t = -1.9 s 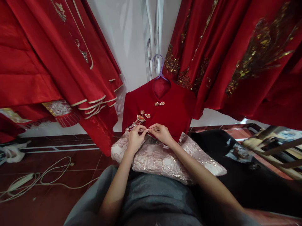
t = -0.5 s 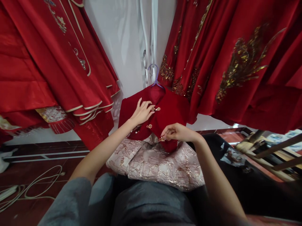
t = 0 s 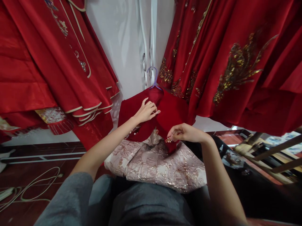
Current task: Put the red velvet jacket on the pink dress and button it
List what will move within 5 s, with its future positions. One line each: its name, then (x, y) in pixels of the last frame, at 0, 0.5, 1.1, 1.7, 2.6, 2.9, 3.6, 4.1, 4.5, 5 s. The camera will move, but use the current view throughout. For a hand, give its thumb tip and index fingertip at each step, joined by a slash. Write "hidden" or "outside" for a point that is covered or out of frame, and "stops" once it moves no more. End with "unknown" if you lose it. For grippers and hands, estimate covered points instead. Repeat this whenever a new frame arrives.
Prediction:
red velvet jacket: (157, 119) (156, 120) (155, 120) (152, 101) (160, 120) stops
pink brocade dress: (158, 164) (158, 164) (158, 164) (158, 164) (154, 148) (155, 148) (156, 153) stops
purple hanger: (155, 85) (155, 85) (155, 85) (155, 85) (155, 85) (155, 85) (154, 90) stops
left hand: (157, 112)/(157, 112) (156, 111)/(155, 112) (157, 111)/(157, 112) (125, 101)/(126, 93) (131, 102)/(133, 99) (132, 98)/(131, 102) (151, 116)/(151, 117) (157, 124)/(155, 125) (155, 125)/(153, 127) (161, 124)/(160, 126)
right hand: (171, 139)/(168, 138) (168, 136)/(165, 134) (158, 134)/(158, 134) (168, 99)/(176, 99) (185, 98)/(185, 100) (188, 102)/(187, 101) (177, 114)/(176, 114) (191, 110)/(191, 110) unknown

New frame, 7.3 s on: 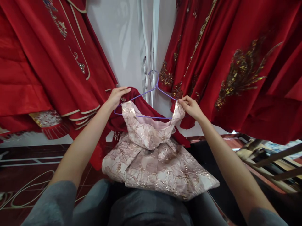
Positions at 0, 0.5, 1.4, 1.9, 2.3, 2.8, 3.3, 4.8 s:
red velvet jacket: (146, 108) (148, 107) (154, 106) (155, 106) (156, 109) (156, 110) (156, 121) (154, 125)
pink brocade dress: (155, 154) (153, 171) stops
left hand: (131, 90)/(131, 89) (135, 93)/(135, 95) (125, 98)/(130, 95) (119, 98)/(123, 96) (113, 110)/(118, 108) (124, 103)/(122, 104) (150, 122)/(149, 120) (154, 119)/(154, 119)
right hand: (180, 100)/(181, 103) (167, 101)/(168, 110) (176, 101)/(176, 96) (194, 101)/(190, 97) (196, 114)/(187, 107) (184, 113)/(185, 109) (155, 126)/(156, 119) (157, 116)/(158, 113)

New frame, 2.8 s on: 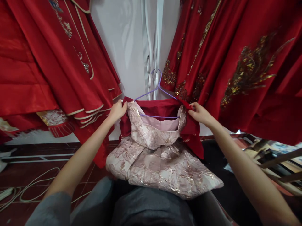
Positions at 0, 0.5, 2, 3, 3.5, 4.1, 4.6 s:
red velvet jacket: (159, 109) (159, 121) (158, 124) stops
left hand: (127, 102)/(125, 104) (153, 121)/(152, 119) (158, 119)/(157, 118) (158, 118)/(158, 119) (152, 118)/(157, 118) (147, 127)/(151, 132) (139, 131)/(136, 127)
right hand: (188, 112)/(188, 108) (158, 125)/(159, 118) (161, 116)/(161, 113) (159, 117)/(160, 113) (158, 128)/(158, 113) (156, 135)/(157, 133) (146, 136)/(148, 130)

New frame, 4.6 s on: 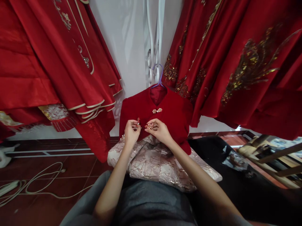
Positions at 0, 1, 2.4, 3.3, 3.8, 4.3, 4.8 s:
left hand: (140, 126)/(137, 122) (142, 124)/(139, 121) (139, 133)/(142, 129) (128, 127)/(134, 126) (134, 129)/(135, 126) (137, 134)/(139, 128) (141, 134)/(138, 131)
right hand: (146, 130)/(149, 125) (145, 124)/(144, 122) (156, 131)/(154, 130) (155, 140)/(158, 136) (156, 143)/(159, 138) (156, 144)/(159, 139) (144, 134)/(146, 130)

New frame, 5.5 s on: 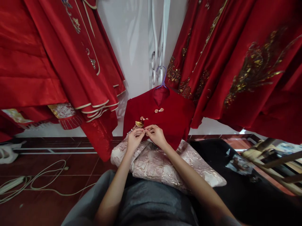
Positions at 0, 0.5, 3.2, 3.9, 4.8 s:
left hand: (145, 133)/(144, 131) (144, 132)/(144, 130) (139, 138)/(140, 137) (140, 137)/(140, 136) (146, 134)/(146, 133)
right hand: (146, 130)/(145, 130) (145, 130)/(145, 129) (210, 154)/(207, 157) (148, 135)/(147, 128) (149, 136)/(149, 132)

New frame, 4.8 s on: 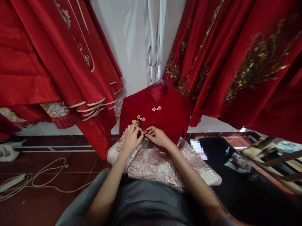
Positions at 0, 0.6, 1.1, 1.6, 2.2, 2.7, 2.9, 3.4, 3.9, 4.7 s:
red velvet jacket: (157, 116) (157, 116) (157, 116) (156, 116) (156, 117) (158, 116) (159, 117) (159, 117) (159, 116) (157, 98)
left hand: (143, 133)/(143, 132) (143, 132)/(142, 133) (144, 131)/(142, 132) (143, 120)/(144, 122) (143, 119)/(143, 120) (160, 110)/(161, 109) (159, 110)/(159, 110) (161, 112)/(162, 112) (151, 103)/(157, 90) (131, 105)/(129, 90)
right hand: (146, 135)/(146, 131) (146, 135)/(145, 131) (145, 135)/(146, 132) (152, 140)/(153, 136) (152, 141)/(153, 137) (165, 144)/(165, 140) (174, 144)/(175, 139) (175, 146)/(172, 143) (170, 144)/(169, 141) (164, 100)/(179, 94)

